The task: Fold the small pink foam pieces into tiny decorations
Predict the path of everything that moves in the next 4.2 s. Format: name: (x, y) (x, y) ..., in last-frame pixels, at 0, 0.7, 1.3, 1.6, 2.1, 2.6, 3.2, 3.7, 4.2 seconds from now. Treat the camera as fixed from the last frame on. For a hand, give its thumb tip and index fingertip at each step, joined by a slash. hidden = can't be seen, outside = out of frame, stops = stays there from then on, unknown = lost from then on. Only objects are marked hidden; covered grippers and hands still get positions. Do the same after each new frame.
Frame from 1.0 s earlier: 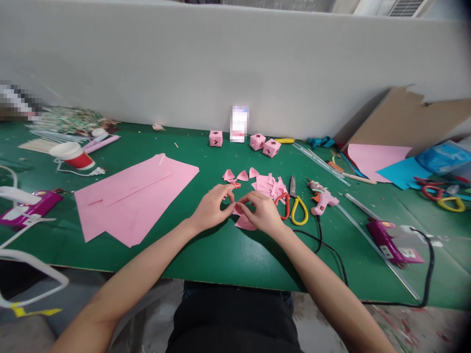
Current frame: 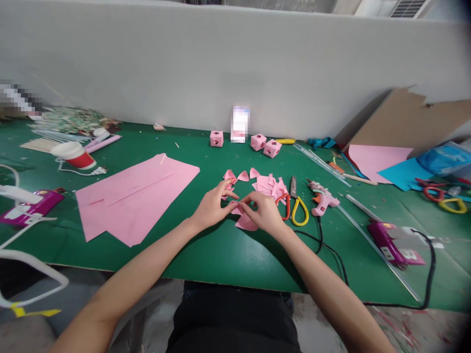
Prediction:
small folded pink piece: (236, 209) (236, 203) (245, 202) (245, 203) (239, 205) (237, 204) (239, 205) (239, 206) (237, 202)
left hand: (238, 204)/(236, 183) (236, 199)/(234, 184) (242, 208)/(238, 183) (243, 208)/(239, 185) (237, 202)/(236, 181) (237, 202)/(230, 175) (237, 203)/(239, 185) (238, 202)/(236, 184) (234, 197)/(230, 181)
right hand: (240, 203)/(241, 208) (235, 202)/(236, 199) (243, 200)/(246, 199) (241, 203)/(245, 200) (238, 204)/(239, 205) (238, 204)/(238, 204) (241, 204)/(241, 205) (243, 201)/(243, 203) (244, 198)/(242, 198)

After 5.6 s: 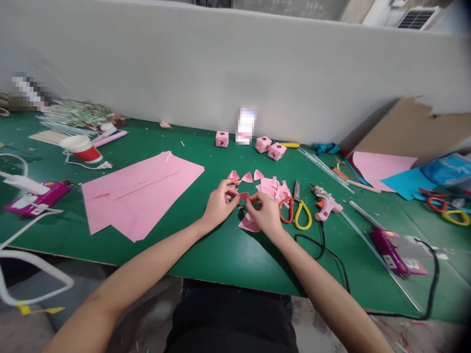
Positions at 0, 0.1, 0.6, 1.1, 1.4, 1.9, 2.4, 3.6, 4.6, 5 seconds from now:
small folded pink piece: (244, 197) (242, 198) (243, 203) (240, 198) (242, 203) (242, 203) (249, 196) (249, 188) (236, 185) (234, 185)
left hand: (239, 197)/(236, 182) (237, 198)/(236, 182) (241, 200)/(241, 186) (236, 196)/(233, 186) (239, 199)/(239, 187) (240, 202)/(245, 187) (231, 195)/(232, 181) (225, 194)/(229, 180) (213, 190)/(220, 177) (212, 193)/(221, 179)
right hand: (248, 201)/(248, 203) (246, 201)/(246, 198) (247, 201)/(245, 201) (257, 200)/(258, 200) (248, 200)/(246, 197) (244, 203)/(244, 205) (255, 194)/(256, 198) (254, 187)/(254, 190) (241, 182)/(241, 183) (239, 183)/(238, 186)

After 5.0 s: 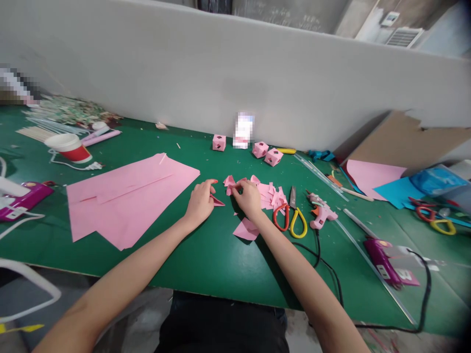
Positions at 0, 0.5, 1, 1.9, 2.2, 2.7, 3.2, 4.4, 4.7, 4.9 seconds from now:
small pink square sheet: (246, 230) (246, 230) (243, 209) (234, 203) (239, 200) (243, 203) (239, 208) (235, 207) stops
left hand: (207, 199)/(217, 184) (213, 201)/(229, 191) (225, 197)/(230, 190) (231, 198)/(227, 186) (234, 202)/(232, 192) (240, 208)/(234, 192) (243, 213)/(236, 194) stops
right hand: (235, 188)/(234, 191) (246, 210)/(248, 205) (244, 209)/(250, 206) (236, 213)/(232, 208) (239, 207)/(240, 207) (241, 203)/(246, 199) (241, 204)/(239, 204) stops

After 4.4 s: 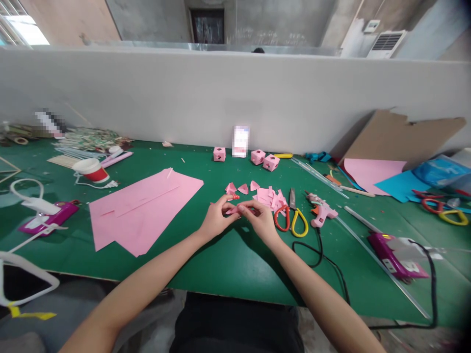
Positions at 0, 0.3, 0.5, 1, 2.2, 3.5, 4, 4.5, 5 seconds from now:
left hand: (241, 213)/(238, 201) (242, 213)/(238, 200) (243, 214)/(238, 200) (243, 215)/(240, 200) (241, 208)/(232, 196) (239, 206)/(231, 195) (236, 204)/(226, 189) stops
right hand: (241, 206)/(238, 207) (240, 207)/(238, 207) (240, 207)/(239, 207) (240, 206)/(239, 209) (241, 205)/(244, 211) (254, 197)/(247, 205) (240, 208)/(242, 214) (239, 209)/(242, 215) (244, 205)/(243, 204)

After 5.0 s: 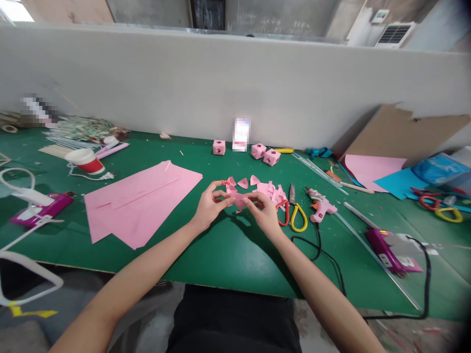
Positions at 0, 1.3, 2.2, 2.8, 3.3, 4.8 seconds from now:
small pink square sheet: (238, 200) (238, 203) (238, 203) (237, 202) (236, 202) (227, 201)
left hand: (236, 199)/(228, 184) (237, 199)/(231, 186) (233, 195)/(229, 183) (231, 193)/(227, 178) (230, 192)/(224, 175) (229, 192)/(223, 182)
right hand: (244, 199)/(243, 199) (244, 200)/(242, 201) (244, 199)/(242, 201) (244, 199)/(243, 201) (243, 199)/(243, 203) (261, 238)/(244, 218)

